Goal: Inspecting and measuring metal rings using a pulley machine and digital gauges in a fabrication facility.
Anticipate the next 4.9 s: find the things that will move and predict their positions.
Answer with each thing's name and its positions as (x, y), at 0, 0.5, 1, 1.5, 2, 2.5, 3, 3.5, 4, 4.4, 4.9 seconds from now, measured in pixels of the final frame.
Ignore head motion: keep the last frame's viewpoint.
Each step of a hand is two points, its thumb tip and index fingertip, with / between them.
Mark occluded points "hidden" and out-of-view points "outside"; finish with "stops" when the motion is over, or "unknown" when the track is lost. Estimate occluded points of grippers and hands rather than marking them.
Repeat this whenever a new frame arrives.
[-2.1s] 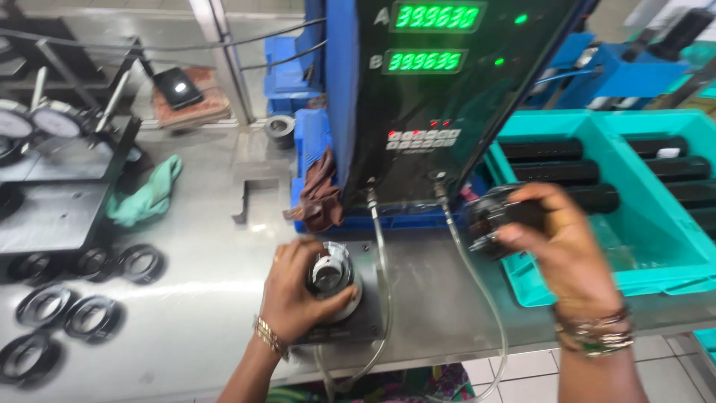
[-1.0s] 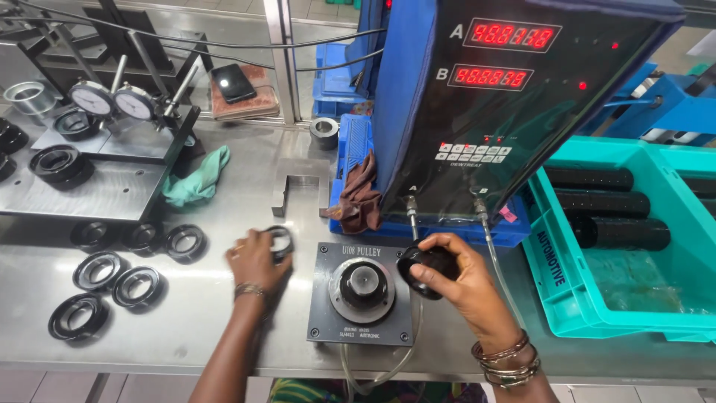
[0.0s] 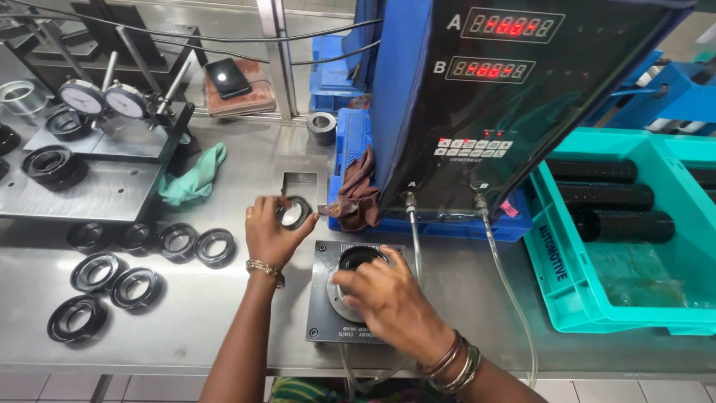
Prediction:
black metal ring: (293, 213) (295, 201) (178, 267) stops
black metal ring: hidden (360, 283) (360, 283) (341, 242) (289, 219) (235, 256) (164, 301) stops
black metal ring: (364, 264) (397, 264) (431, 255) (388, 277) (349, 284) (349, 284) (352, 287) (365, 270) (288, 230) (291, 195) (219, 263)
black metal ring: hidden hidden hidden hidden hidden (591, 236) (623, 229) (443, 234) (352, 265) (376, 270) (427, 244)
left hand: (319, 223)/(291, 211) (310, 220)/(299, 212) (324, 285)/(307, 255) (361, 264)/(336, 222) (308, 239)/(294, 228) (251, 274)/(229, 266) (365, 321)/(351, 260) (386, 303)/(369, 255) (310, 239)/(290, 226) (307, 216)/(295, 210) (378, 302)/(356, 255)
right hand: (349, 300)/(339, 277) (381, 277)/(386, 251) (420, 253)/(434, 244) (372, 282)/(388, 264) (544, 189)/(548, 189) (596, 249)/(606, 216) (634, 228)/(641, 215) (436, 252)/(450, 221) (341, 310)/(331, 294) (360, 295)/(364, 271) (424, 244)/(427, 231)

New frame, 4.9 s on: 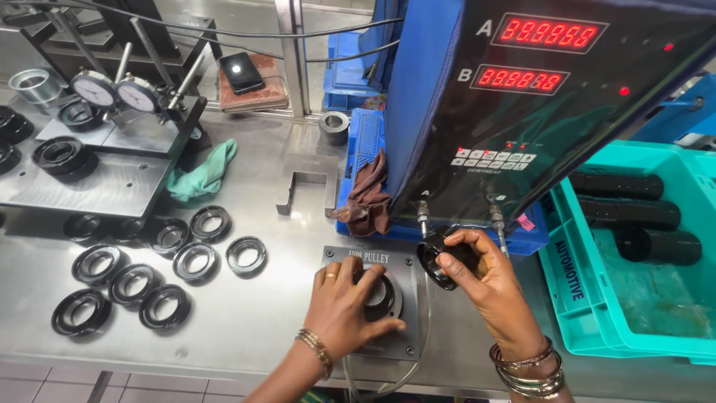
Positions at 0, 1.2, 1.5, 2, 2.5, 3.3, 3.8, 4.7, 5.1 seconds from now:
black metal ring: (373, 293) (310, 206) (302, 226) (188, 319) stops
black metal ring: (447, 260) (374, 291) (374, 294) (378, 297) (374, 293) (381, 305) (301, 231) (271, 251) (226, 258)
black metal ring: hidden hidden (445, 274) (462, 264) (485, 267) (443, 281) (368, 286) (368, 294) (368, 294)
black metal ring: hidden hidden hidden hidden hidden hidden hidden (583, 232) (613, 233)
left hand: (391, 315)/(370, 264) (324, 222)/(315, 212) (312, 239)/(294, 229) (394, 310)/(373, 266) (363, 319)/(368, 261) (399, 322)/(385, 271) (319, 234)/(294, 229) (283, 262)/(258, 253) (287, 265)/(270, 245)
right hand: (445, 260)/(448, 246) (367, 311)/(368, 292) (431, 286)/(440, 263) (458, 278)/(471, 256) (483, 280)/(497, 259) (431, 288)/(440, 275) (351, 316)/(363, 300) (566, 239)/(575, 226) (620, 226)/(628, 215)

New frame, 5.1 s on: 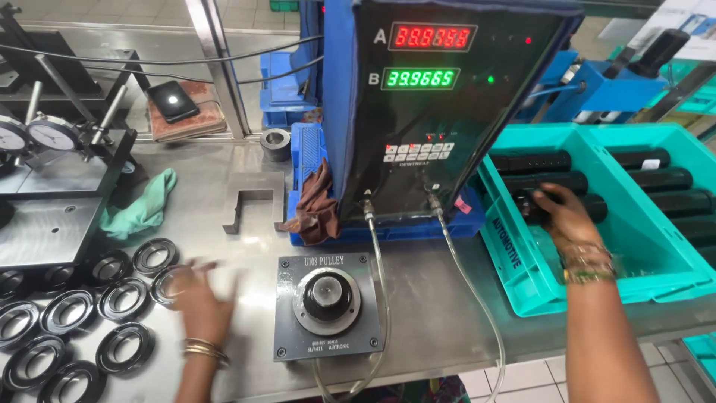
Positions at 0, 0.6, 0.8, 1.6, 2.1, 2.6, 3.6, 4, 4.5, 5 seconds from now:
black metal ring: (327, 296) (295, 246) (249, 245) (226, 275) (152, 318) stops
black metal ring: hidden hidden hidden (327, 296) (331, 299) (331, 295) (260, 220) (239, 260) (189, 271) (169, 263)
black metal ring: (539, 205) (364, 267) (329, 283) (419, 261) (415, 255) (394, 265) (318, 295) stops
black metal ring: hidden hidden hidden hidden hidden hidden hidden (575, 209) (585, 193) (511, 222)
left hand: (241, 287)/(220, 269) (322, 256)/(290, 240) (276, 242)/(253, 243) (250, 284)/(223, 279) (347, 317)/(319, 268) (354, 311)/(330, 269) (273, 238)/(260, 231) (248, 281)/(233, 271) (198, 295)/(189, 278) (338, 329)/(321, 275)
right hand: (536, 197)/(542, 186) (354, 287)/(356, 258) (326, 318)/(304, 302) (418, 254)/(422, 243) (408, 252)/(416, 245) (379, 269)/(394, 262) (608, 216)/(582, 206) (601, 225)/(573, 217) (625, 196)/(611, 181) (543, 214)/(537, 207)

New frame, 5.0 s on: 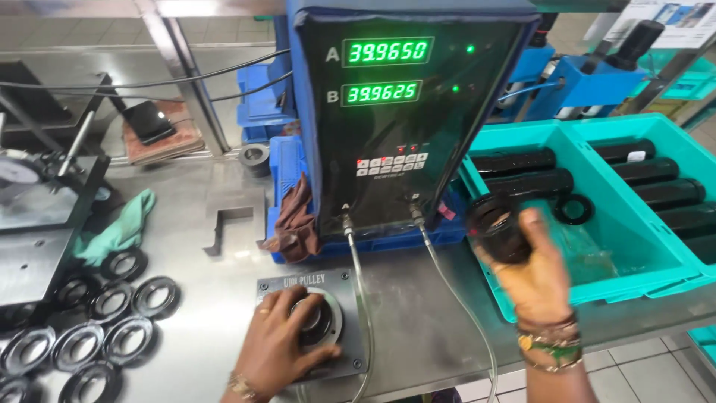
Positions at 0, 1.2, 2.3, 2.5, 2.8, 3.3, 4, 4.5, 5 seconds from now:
black metal ring: (310, 317) (241, 262) (167, 314) stops
black metal ring: hidden hidden (307, 324) (310, 322) (309, 322) (227, 263) (245, 237) (167, 356) (141, 385)
black metal ring: (500, 227) (307, 304) (400, 282) (399, 277) (394, 279) (322, 296) (344, 293) (392, 273) (389, 278)
left hand: (331, 348)/(312, 294) (269, 271)/(252, 265) (229, 315)/(209, 296) (339, 342)/(310, 293) (337, 349)/(315, 294) (259, 266)/(231, 263) (260, 254)/(253, 245) (217, 341)/(197, 330) (340, 339)/(314, 298)
right hand: (531, 218)/(525, 210) (298, 355)/(280, 331) (395, 275)/(402, 259) (394, 273)/(400, 256) (387, 277)/(394, 259) (304, 330)/(300, 300) (326, 312)/(329, 284) (381, 274)/(388, 252) (380, 278)/(382, 259)

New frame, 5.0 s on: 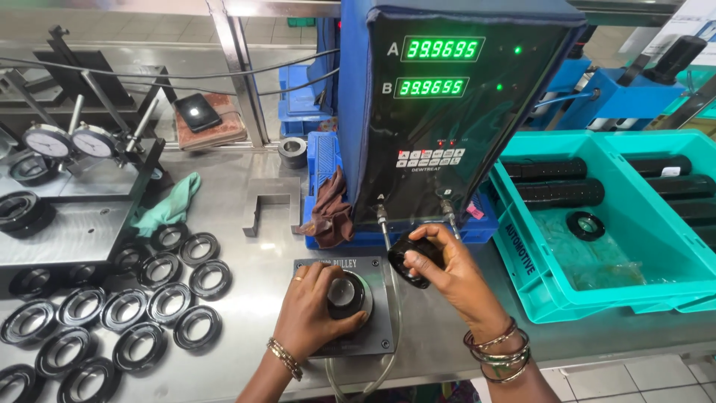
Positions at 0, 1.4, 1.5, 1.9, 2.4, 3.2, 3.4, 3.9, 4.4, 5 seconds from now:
black metal ring: (342, 294) (241, 298) (234, 300) (225, 277) stops
black metal ring: hidden (346, 295) (346, 295) (341, 295) (273, 230) (265, 240) (255, 282) (211, 293) stops
black metal ring: (415, 259) (400, 262) (399, 263) (405, 264) (335, 298) (338, 292) (338, 292) (338, 292) (347, 291) (274, 246)
black metal ring: (585, 225) (585, 225) (585, 225) (585, 225) (585, 225) (572, 228) (577, 217) (574, 212) (414, 248) (340, 285)
left hand: (363, 314)/(341, 274) (257, 312)/(232, 305) (251, 313)/(224, 307) (362, 322)/(336, 273) (299, 238)/(265, 224) (274, 256)/(262, 248) (271, 301)/(247, 294) (267, 303)/(241, 285) (368, 307)/(347, 265) (293, 252)/(272, 248)
right hand: (407, 257)/(409, 241) (388, 260)/(397, 249) (387, 262)/(397, 251) (389, 263)/(409, 260) (319, 311)/(333, 298) (555, 231)/(573, 222) (552, 226)/(576, 215) (577, 204)/(579, 209) (408, 249)/(414, 238) (341, 297)/(345, 268)

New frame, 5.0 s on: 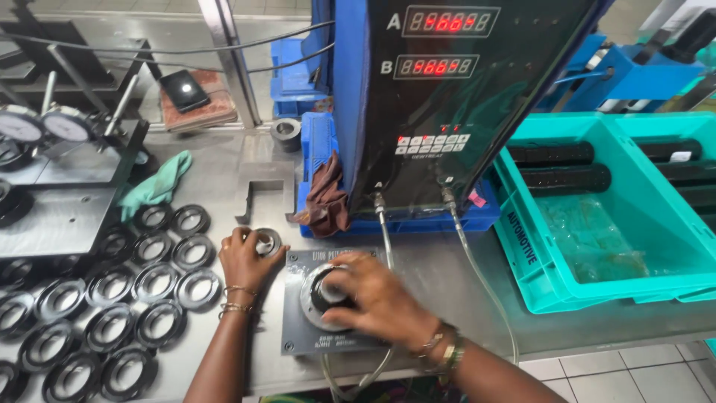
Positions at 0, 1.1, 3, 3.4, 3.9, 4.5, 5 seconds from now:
black metal ring: (265, 242) (236, 305) hidden hidden hidden hidden hidden
black metal ring: (332, 289) (335, 297) (335, 297) (335, 297) (335, 297) (343, 278) (274, 234)
stack of black metal rings: hidden hidden hidden (426, 268) (438, 273) (408, 275) (329, 282)
left hand: (285, 248)/(264, 243) (248, 331)/(222, 316) (288, 281)/(264, 253) (228, 271)/(211, 255) (248, 286)/(225, 264) (369, 294)/(344, 252) (294, 237)/(272, 231)
right hand: (333, 301)/(339, 270) (522, 216)/(518, 209) (533, 209)/(527, 191) (440, 262)/(440, 238) (447, 270)/(451, 246) (402, 281)/(410, 254) (330, 314)/(302, 306)

